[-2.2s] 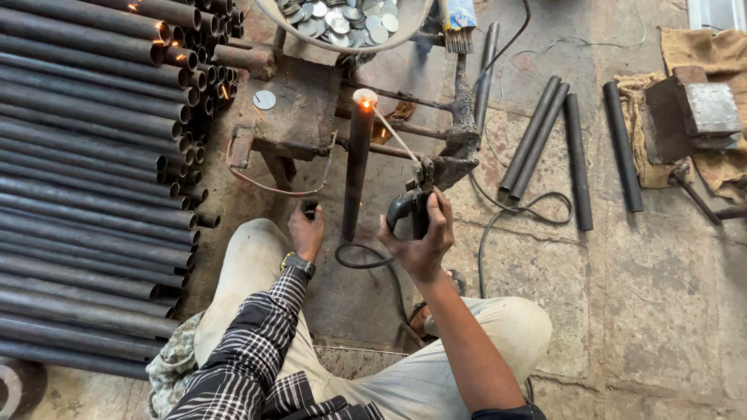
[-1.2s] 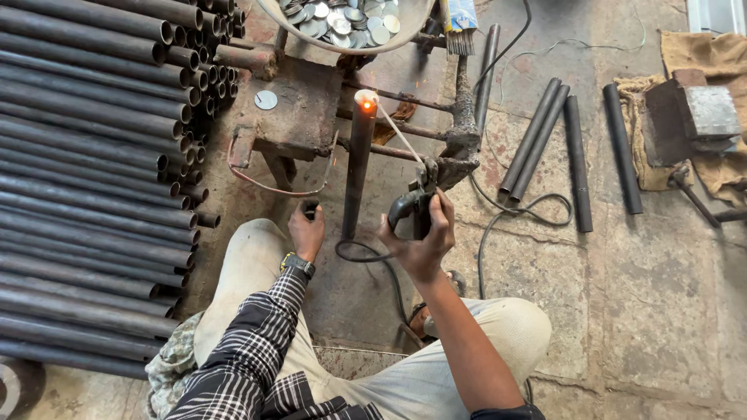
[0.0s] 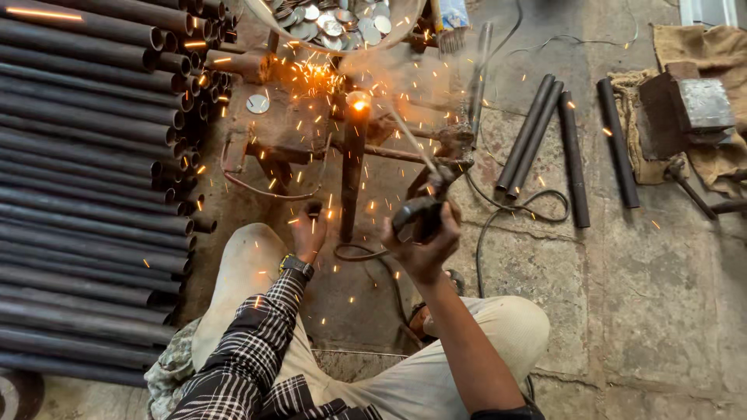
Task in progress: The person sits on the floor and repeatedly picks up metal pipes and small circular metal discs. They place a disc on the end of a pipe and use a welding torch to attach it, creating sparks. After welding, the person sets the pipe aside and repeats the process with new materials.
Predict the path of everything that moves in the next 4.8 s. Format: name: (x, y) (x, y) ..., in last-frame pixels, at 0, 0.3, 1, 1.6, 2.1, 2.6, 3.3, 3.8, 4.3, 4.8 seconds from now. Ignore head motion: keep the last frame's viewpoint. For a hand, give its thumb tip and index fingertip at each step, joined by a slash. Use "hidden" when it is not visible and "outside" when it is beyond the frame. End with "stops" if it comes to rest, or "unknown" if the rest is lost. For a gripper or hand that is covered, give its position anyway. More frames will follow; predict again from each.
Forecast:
welding electrode holder with rod and cable: (425, 213) (454, 199) (443, 194) (408, 201) (401, 200) (407, 198) (405, 202) (403, 200) (405, 194) (507, 210)
small black metal piece: (313, 209) (324, 178) hidden hidden hidden (325, 222) (314, 232) (313, 231) (315, 231) (320, 192)
left hand: (324, 210)/(316, 203) (347, 190)/(328, 172) (365, 186)/(336, 169) (371, 184)/(343, 176) (376, 176)/(348, 169) (349, 230)/(326, 216) (327, 232)/(316, 227) (327, 231)/(313, 226) (327, 231)/(318, 228) (337, 193)/(325, 188)
right hand: (387, 220)/(445, 206) (415, 212)/(475, 201) (409, 209)/(460, 196) (378, 214)/(425, 191) (371, 217)/(419, 193) (374, 214)/(420, 191) (369, 215)/(412, 196) (369, 215)/(411, 194) (371, 214)/(414, 187) (473, 208)/(535, 208)

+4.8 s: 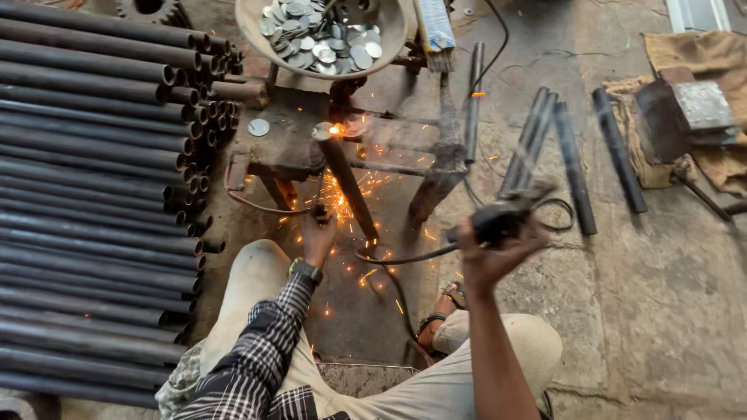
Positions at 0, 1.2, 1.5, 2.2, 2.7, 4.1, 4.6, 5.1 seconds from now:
welding electrode holder with rod and cable: (502, 219) outside (733, 358) (590, 268) (562, 239) hidden hidden (544, 203)
dark steel pipe: hidden hidden hidden hidden hidden (63, 193) (61, 204) (17, 165)
small black metal piece: (319, 212) hidden hidden (292, 238) (249, 250) hidden hidden hidden
left hand: (335, 213)/(323, 208) (536, 99)/(533, 63) (470, 157)/(464, 132) (303, 239)/(293, 223) (263, 246)/(249, 232) (196, 207)/(147, 205) (128, 210)/(138, 218) (145, 203)/(127, 203)
right hand: (467, 220)/(530, 215) outside (732, 347)/outside (587, 256)/(611, 267) (552, 227)/(585, 238) unknown

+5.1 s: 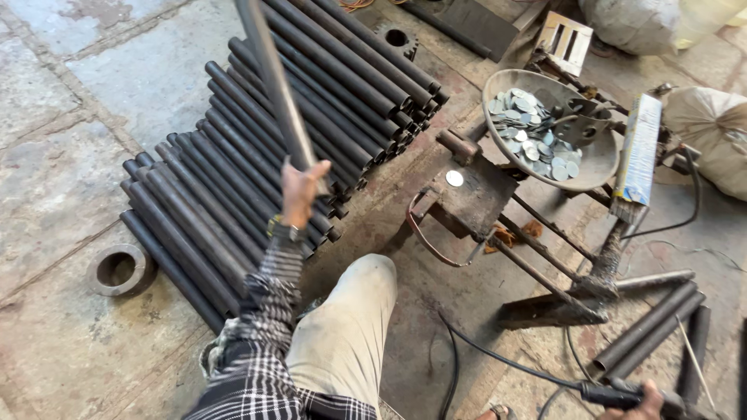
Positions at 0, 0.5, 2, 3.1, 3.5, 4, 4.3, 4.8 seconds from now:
welding electrode holder with rod and cable: (644, 400) outside outside (584, 357) (573, 337) (569, 334) stops
dark steel pipe: (277, 87) (447, 186) (480, 256) stops
small round metal disc: (454, 177) (454, 177) (454, 177) (509, 183) (520, 202) (527, 212) (530, 210) (533, 214)
small black metal piece: hidden hidden (456, 279) (488, 163) (502, 182) (507, 196) (511, 195) (512, 199)
left hand: (330, 165)/(313, 155) (465, 194)/(465, 165) (466, 292)/(464, 272) (501, 178)/(498, 173) (516, 196)/(513, 191) (518, 216)/(523, 202) (523, 215)/(528, 199) (526, 218)/(527, 205)
right hand: (655, 391)/(653, 400) outside (633, 415)/outside (560, 344)/(601, 355) (548, 327)/(596, 335) (542, 325)/(589, 333) stops

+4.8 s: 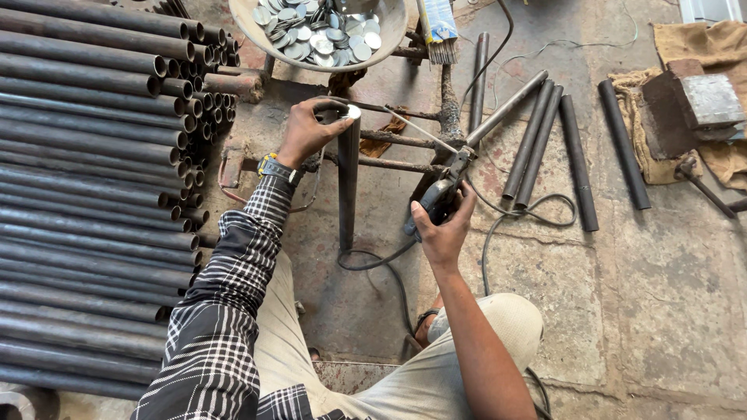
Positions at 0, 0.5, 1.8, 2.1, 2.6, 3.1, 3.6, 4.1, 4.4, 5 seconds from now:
welding electrode holder with rod and cable: (439, 195) (431, 195) (421, 195) (421, 196) (423, 195) (434, 192) (424, 198) (418, 202) (404, 208) (396, 210)
dark steel pipe: (348, 180) (348, 180) (348, 180) (348, 180) (348, 180) (348, 180) (348, 180) (338, 173) (324, 189) (324, 189)
small round metal disc: (351, 112) (352, 114) (348, 111) (348, 111) (348, 111) (348, 111) (348, 111) (330, 113) stops
small black metal piece: (328, 111) (326, 113) (318, 92) (318, 93) hidden hidden hidden hidden hidden (304, 229)
left hand: (351, 120)/(346, 107) (350, 121)/(344, 111) (328, 108)/(335, 105) (329, 109)/(336, 104) (329, 113)/(332, 96) (316, 204)/(322, 192) (358, 200)/(340, 179) (362, 192)/(342, 175) (351, 207)/(329, 193) (314, 224)/(311, 225)
right hand: (414, 204)/(456, 182) (404, 206)/(445, 182) (393, 208)/(435, 178) (393, 209)/(433, 179) (395, 213)/(432, 180) (401, 207)/(447, 180) (395, 208)/(437, 180) (389, 215)/(432, 185) (376, 222)/(422, 193) (366, 224)/(409, 196)

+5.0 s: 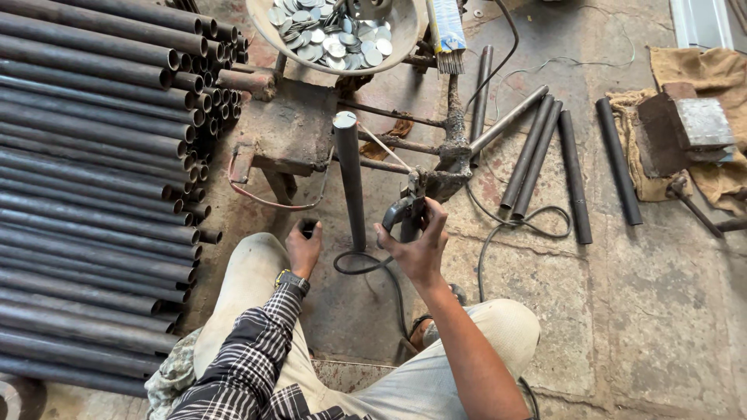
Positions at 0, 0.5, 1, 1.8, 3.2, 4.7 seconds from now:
welding electrode holder with rod and cable: (407, 212) (407, 212) (408, 218) (605, 273) (669, 344) (506, 187)
dark steel pipe: (351, 182) (351, 182) (351, 182) (363, 174) (565, 176) (565, 176)
small black metal piece: (308, 226) (306, 227) (304, 228) hidden (412, 196) hidden
left hand: (319, 223)/(315, 223) (318, 223)/(314, 223) (316, 221)/(312, 223) (363, 185)/(350, 176) (420, 200)/(421, 175) (206, 312)/(189, 322)
right hand: (377, 225)/(421, 200) (376, 224)/(416, 201) (379, 226)/(419, 196) (595, 258)/(632, 283) (686, 338)/(701, 362) (497, 184)/(561, 180)

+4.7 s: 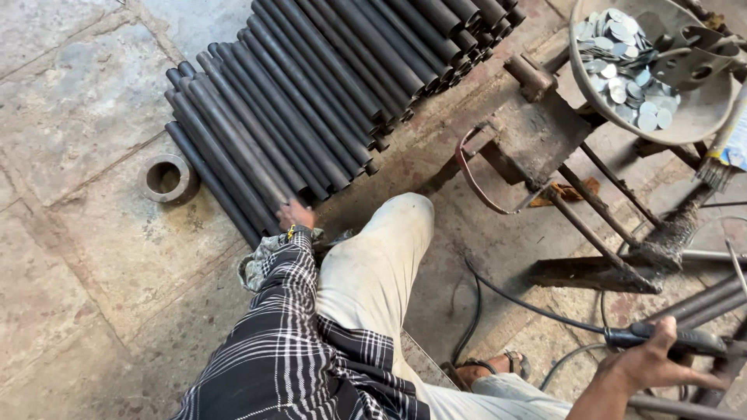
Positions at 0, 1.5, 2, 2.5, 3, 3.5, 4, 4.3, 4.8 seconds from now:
welding electrode holder with rod and cable: (665, 338) (683, 369) (667, 347) (643, 340) (645, 339) (656, 351) (642, 381) (612, 388) (650, 392)
dark steel pipe: (239, 146) (253, 134) (258, 115) (260, 132) (260, 132) (260, 132) (252, 153) (249, 126) (392, 48)
dirty grey patterned rag: (259, 264) (315, 218) (324, 219) (320, 223) (256, 278) (270, 299) hidden hidden hidden
left hand: (311, 205)/(294, 201) (286, 165)/(287, 167) (299, 162)/(297, 160) (324, 221)/(314, 213) (243, 260)/(229, 254) (271, 269)/(248, 263) (319, 189)/(287, 190) (301, 160)/(287, 166) (410, 151)/(409, 128)
right hand: (664, 329)/(737, 383) (676, 353)/(718, 410) (659, 331)/(713, 377) (634, 326)/(684, 351) (645, 325)/(687, 352) (660, 338)/(691, 357) (647, 366)/(682, 391) (618, 373)/(650, 400) (652, 379)/(682, 407)

